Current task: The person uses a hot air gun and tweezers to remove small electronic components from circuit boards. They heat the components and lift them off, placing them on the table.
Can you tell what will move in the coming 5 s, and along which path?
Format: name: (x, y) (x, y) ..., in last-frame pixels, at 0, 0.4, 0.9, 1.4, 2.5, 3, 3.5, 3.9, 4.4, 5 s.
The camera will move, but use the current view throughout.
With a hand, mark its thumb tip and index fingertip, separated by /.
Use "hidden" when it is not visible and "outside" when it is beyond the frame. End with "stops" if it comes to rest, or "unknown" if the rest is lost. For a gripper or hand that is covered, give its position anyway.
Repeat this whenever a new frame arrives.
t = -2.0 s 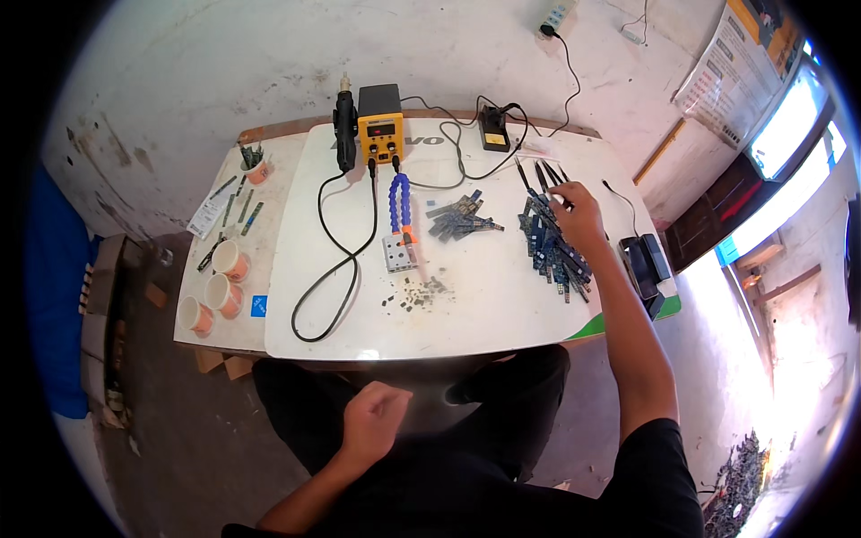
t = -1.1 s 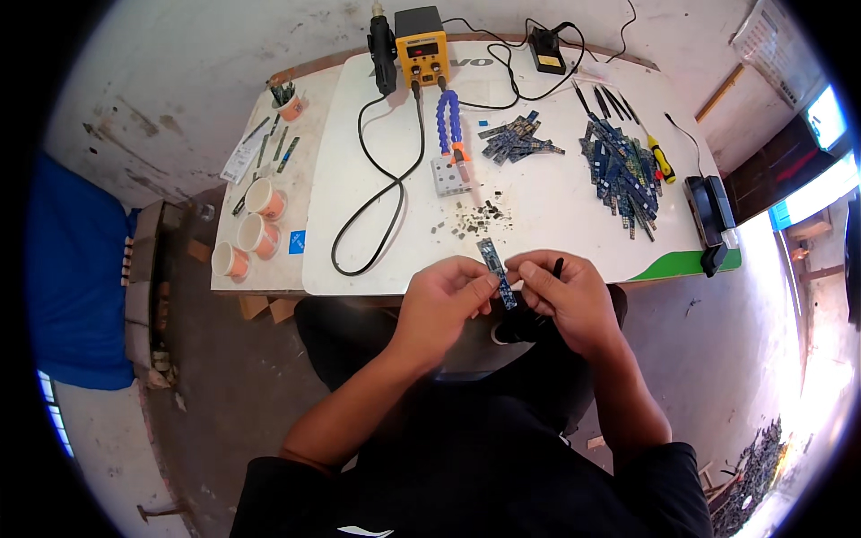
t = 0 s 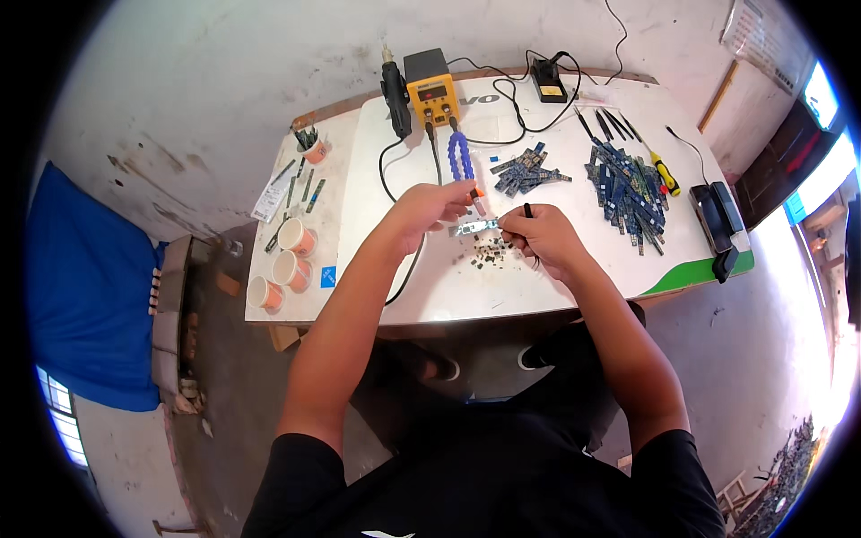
black curved tweezers: (529, 218) (523, 217) (529, 213) (529, 210) (575, 258) (576, 250) (578, 250) (578, 251) (597, 245) (585, 252)
black hot air gun: (396, 95) (396, 95) (396, 95) (396, 95) (396, 96) (383, 91) (236, 216) (246, 264) (313, 104) (379, 106)
left hand: (465, 184)/(470, 202) (476, 189)/(479, 205) (474, 191)/(476, 204) (473, 190)/(475, 203) (400, 112)/(378, 118) (386, 100)/(374, 104) (187, 236)/(228, 197) (215, 337)/(230, 281) (344, 99)/(356, 81) (419, 125)/(427, 124)
right hand: (505, 225)/(507, 234) (502, 224)/(505, 233) (506, 220)/(512, 226) (506, 219)/(511, 224) (600, 240)/(581, 245) (595, 243)/(580, 244) (595, 242)/(579, 243) (598, 242)/(582, 244) (602, 240)/(595, 240) (585, 256)/(584, 248)

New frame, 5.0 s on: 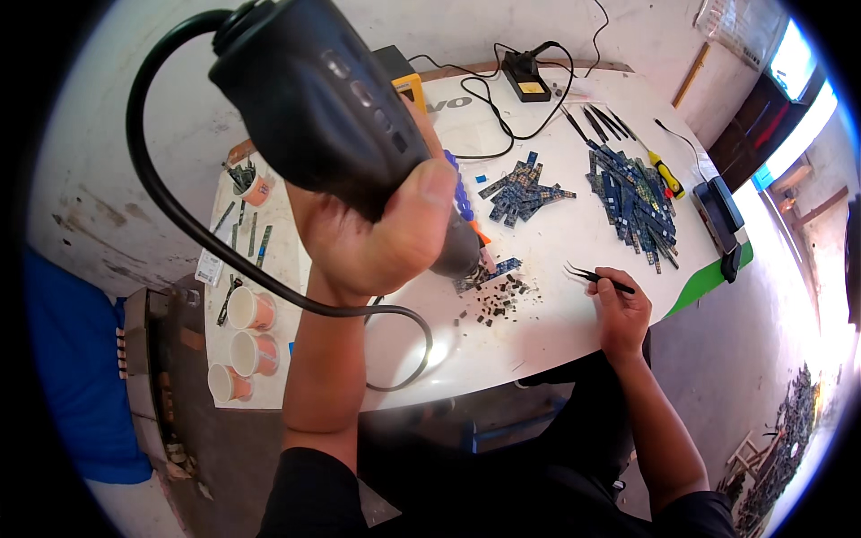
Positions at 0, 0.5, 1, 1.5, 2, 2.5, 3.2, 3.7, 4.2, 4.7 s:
black curved tweezers: (599, 278) (590, 283) (576, 285) (573, 289) (579, 271) (580, 265) (609, 245) (547, 239) (539, 264) (534, 269)
black hot air gun: (352, 134) (351, 143) (361, 147) (378, 157) (395, 155) (369, 132) (313, 141) (336, 136) (356, 135) (374, 144)
left hand: (433, 165)/(430, 155) (414, 160)/(424, 155) (413, 158)/(427, 158) (416, 148)/(430, 158) (444, 116)/(440, 148) (440, 117)/(442, 139) (413, 133)/(406, 161) (395, 127)/(410, 148) (393, 115)/(411, 142) (441, 164)/(434, 161)
right hand: (600, 283)/(597, 273) (587, 290)/(587, 278) (580, 297)/(578, 282) (579, 298)/(577, 281) (578, 284)/(579, 267) (584, 278)/(582, 259) (610, 251)/(608, 235) (550, 235)/(549, 229) (536, 265)/(545, 258) (537, 265)/(542, 261)

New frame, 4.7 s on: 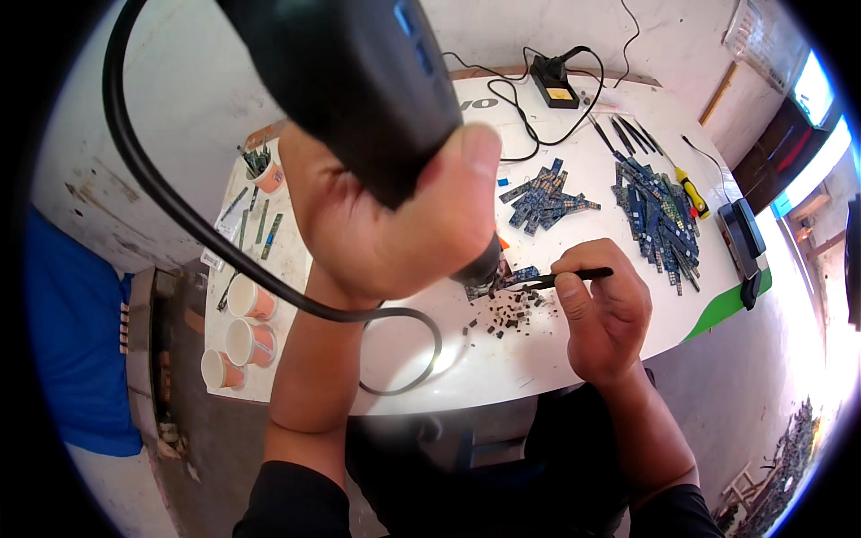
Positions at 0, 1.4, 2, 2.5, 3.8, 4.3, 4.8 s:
narrow blue circuit board: (506, 281) (506, 281) (502, 275) (500, 262) (501, 256) stops
black curved tweezers: (554, 280) (569, 260) (531, 254) (529, 244) (526, 237) stops
black hot air gun: (377, 108) (250, 249) (300, 232) (291, 196) (348, 285) (363, 284) (380, 237)
left hand: (457, 138)/(451, 142) (473, 349)/(446, 224) (490, 333)/(458, 224) (457, 285)/(437, 202) (510, 331)/(451, 222) (507, 318)/(461, 227) (508, 281)/(456, 205)
right hand: (558, 276)/(564, 271) (576, 249)/(573, 248) (522, 258)/(518, 264) (518, 249)/(514, 255) (516, 244)/(513, 248) (526, 235)/(526, 244) (532, 229)/(531, 239)

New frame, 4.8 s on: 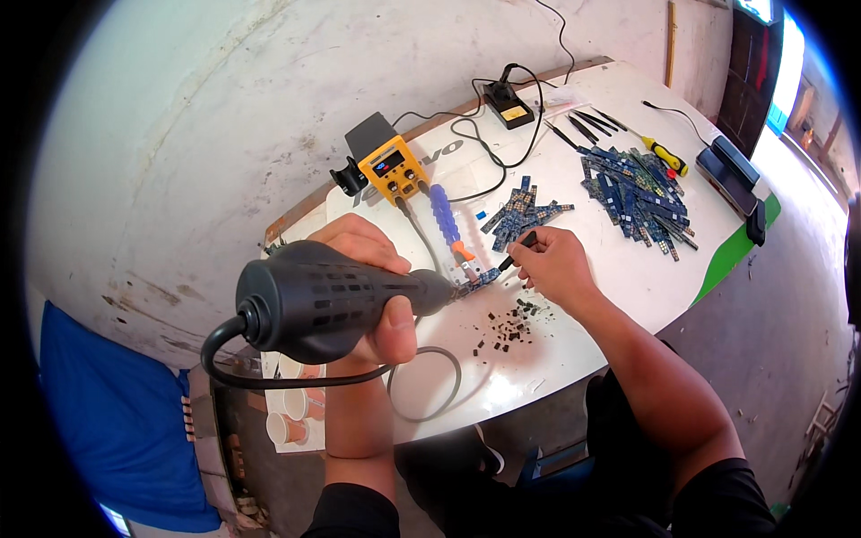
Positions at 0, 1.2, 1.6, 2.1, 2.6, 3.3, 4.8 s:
black curved tweezers: (513, 256) (513, 255) (513, 256) (513, 251) (518, 250) (521, 240) (491, 251)
black hot air gun: (339, 299) (329, 300) (327, 306) (341, 302) (338, 328) (345, 311) (350, 413)
left hand: (415, 306)/(392, 263) (399, 307)/(382, 266) (399, 310)/(382, 266) (373, 290)/(364, 270) (368, 305)/(350, 298) (408, 283)/(375, 288) (359, 391)/(354, 367)
right hand: (512, 249)/(516, 258) (512, 246)/(517, 256) (512, 246)/(518, 256) (516, 241)/(521, 245) (518, 240)/(521, 244) (524, 229)/(527, 233) (500, 246)/(496, 238)

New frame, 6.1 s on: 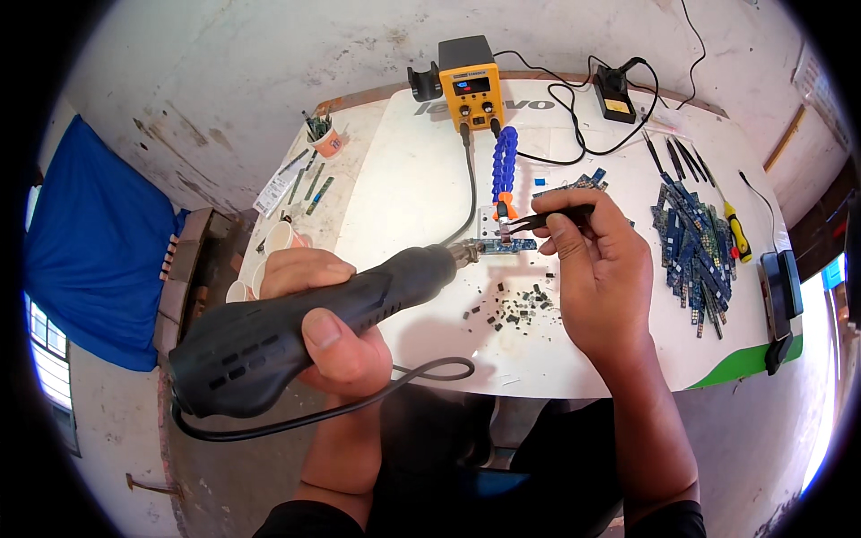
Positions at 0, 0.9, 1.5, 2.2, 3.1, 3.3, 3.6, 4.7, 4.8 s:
black curved tweezers: (543, 221) (542, 217) (520, 220) (512, 215) (503, 218) (501, 217) (501, 216) (525, 209) (539, 211)
left hand: (325, 312)/(330, 269) (317, 309)/(320, 269) (316, 315)/(321, 274) (301, 317)/(325, 278) (309, 309)/(319, 273) (308, 309)/(319, 273) (315, 308)/(321, 274) (300, 303)/(317, 271) (296, 304)/(314, 272)
right hand: (553, 224)/(548, 209) (552, 222)/(552, 199) (526, 226)/(521, 210) (517, 226)/(513, 206) (507, 231)/(505, 215) (510, 230)/(503, 214) (510, 229)/(502, 213) (526, 224)/(525, 205) (537, 226)/(536, 208)

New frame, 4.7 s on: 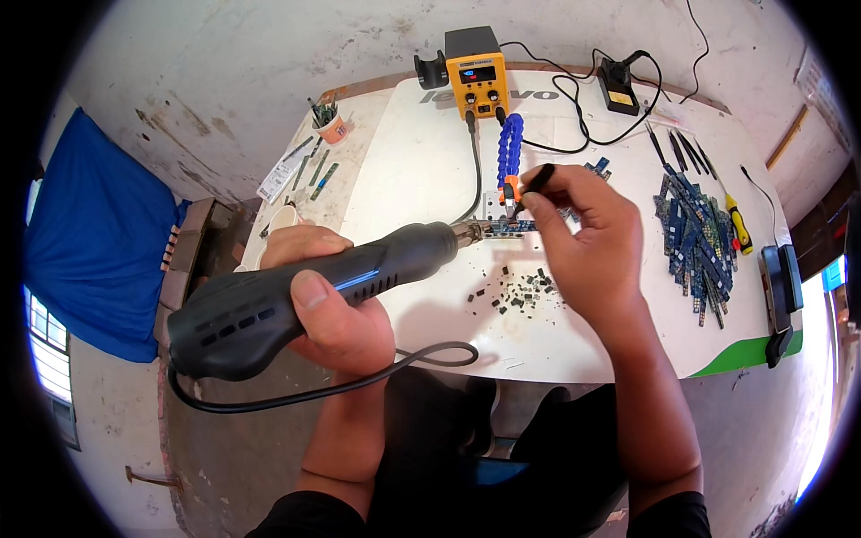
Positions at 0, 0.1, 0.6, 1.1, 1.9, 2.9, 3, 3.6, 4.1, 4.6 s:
black curved tweezers: (531, 190) (545, 192) (552, 230) (584, 197) (586, 189) (542, 203) (538, 204) stops
black hot air gun: (312, 296) (310, 296) (316, 306) (336, 300) (344, 288) (329, 300) stops
left hand: (308, 272)/(326, 244) (305, 273)/(323, 245) (306, 288)/(333, 258) (339, 280)/(355, 250) (343, 266)/(360, 234) (337, 278)/(344, 247) (335, 278)/(343, 247) (333, 279)/(342, 248) (333, 280)/(342, 248) (332, 280)/(349, 253)
right hand: (532, 205)/(532, 186) (543, 206)/(542, 189) (559, 236)/(560, 227) (586, 204)/(583, 195) (585, 193)/(586, 181) (542, 214)/(542, 194) (539, 216)/(538, 197) (532, 216)/(532, 197) stops

